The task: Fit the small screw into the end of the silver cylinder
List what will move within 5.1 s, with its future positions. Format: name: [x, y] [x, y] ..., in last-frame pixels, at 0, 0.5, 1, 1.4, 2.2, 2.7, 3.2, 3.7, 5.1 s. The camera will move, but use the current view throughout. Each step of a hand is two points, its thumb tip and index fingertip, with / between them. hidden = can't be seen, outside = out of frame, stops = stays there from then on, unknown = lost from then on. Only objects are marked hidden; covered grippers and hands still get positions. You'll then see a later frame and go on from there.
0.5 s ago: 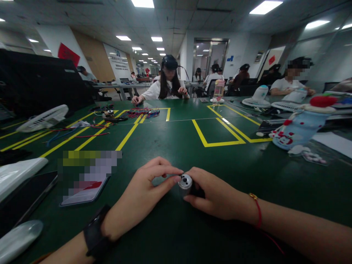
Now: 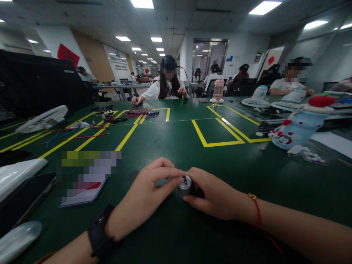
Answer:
small metal screw: [184, 177] [184, 179] [184, 179] [184, 179] [184, 176] [175, 186] [173, 193] stops
left hand: [181, 178]/[190, 173] [174, 177]/[182, 174] [168, 173]/[171, 177] [170, 176]/[173, 181] [181, 176]/[186, 178] [173, 186]/[177, 189] [167, 176]/[173, 180] [160, 186]/[171, 184] [173, 174]/[180, 176]

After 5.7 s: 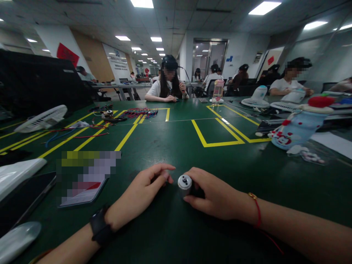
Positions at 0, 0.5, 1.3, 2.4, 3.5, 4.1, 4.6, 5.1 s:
small metal screw: [185, 179] [185, 178] [173, 183] [173, 192] [184, 177] stops
left hand: [169, 173]/[176, 170] [182, 178]/[188, 180] [171, 184]/[176, 186] [169, 194]/[174, 189] [178, 176]/[186, 177] [171, 172]/[179, 173] [166, 171]/[172, 171] [171, 171]/[174, 167]

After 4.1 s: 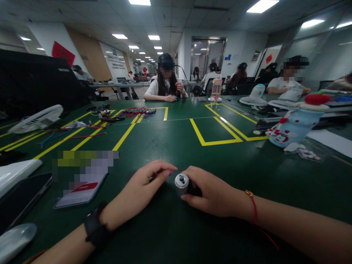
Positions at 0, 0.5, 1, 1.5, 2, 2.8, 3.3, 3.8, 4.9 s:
small metal screw: [181, 177] [181, 177] [181, 177] [183, 177] [175, 178] [170, 192] [170, 192] [172, 190] [182, 177]
left hand: [168, 171]/[177, 172] [163, 170]/[170, 170] [169, 170]/[172, 166] [182, 178]/[185, 178] [172, 177]/[177, 177] [169, 186]/[175, 183] [159, 175]/[167, 178] [171, 191]/[173, 191] [168, 176]/[184, 172]

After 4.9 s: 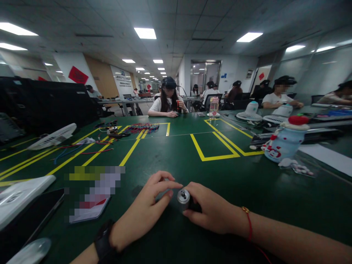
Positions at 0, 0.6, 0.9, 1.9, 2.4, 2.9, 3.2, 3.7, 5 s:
small metal screw: [183, 192] [183, 192] [183, 192] [173, 195] [173, 208] [173, 208] [173, 208] [182, 191] [183, 194]
left hand: [171, 192]/[185, 188] [164, 190]/[173, 191] [164, 190]/[170, 190] [171, 193]/[173, 197] [170, 198]/[175, 201] [164, 191]/[170, 194] [170, 211]/[173, 202] [179, 191]/[186, 190] [170, 192]/[176, 195]

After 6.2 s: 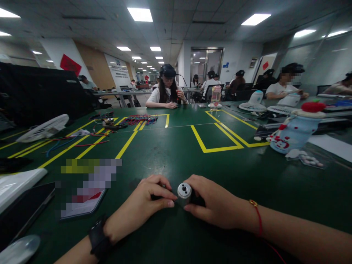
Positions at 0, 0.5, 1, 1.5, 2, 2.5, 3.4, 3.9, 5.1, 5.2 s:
small metal screw: [175, 201] [173, 202] [173, 202] [176, 185] [183, 185] [183, 187] [184, 187] [184, 187] [172, 201] [172, 202]
left hand: [176, 202]/[180, 201] [164, 178]/[174, 178] [163, 190]/[172, 178] [173, 187]/[178, 186] [176, 186]/[187, 184] [174, 189]/[188, 185] [167, 182]/[174, 183] [182, 188]/[188, 189] [172, 201]/[179, 201] [170, 193]/[177, 188]

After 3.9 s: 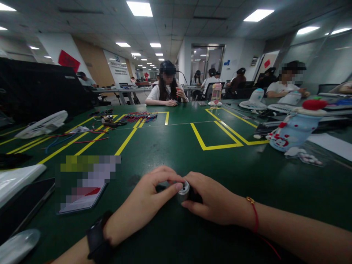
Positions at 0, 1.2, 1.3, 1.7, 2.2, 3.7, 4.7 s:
small metal screw: [183, 183] [171, 197] [170, 198] [170, 198] [170, 198] [182, 184] [182, 184]
left hand: [181, 184]/[187, 185] [171, 197]/[177, 197] [168, 189]/[176, 185] [151, 162]/[155, 161] [160, 190]/[162, 192] [179, 187]/[189, 180] [166, 175]/[170, 175]

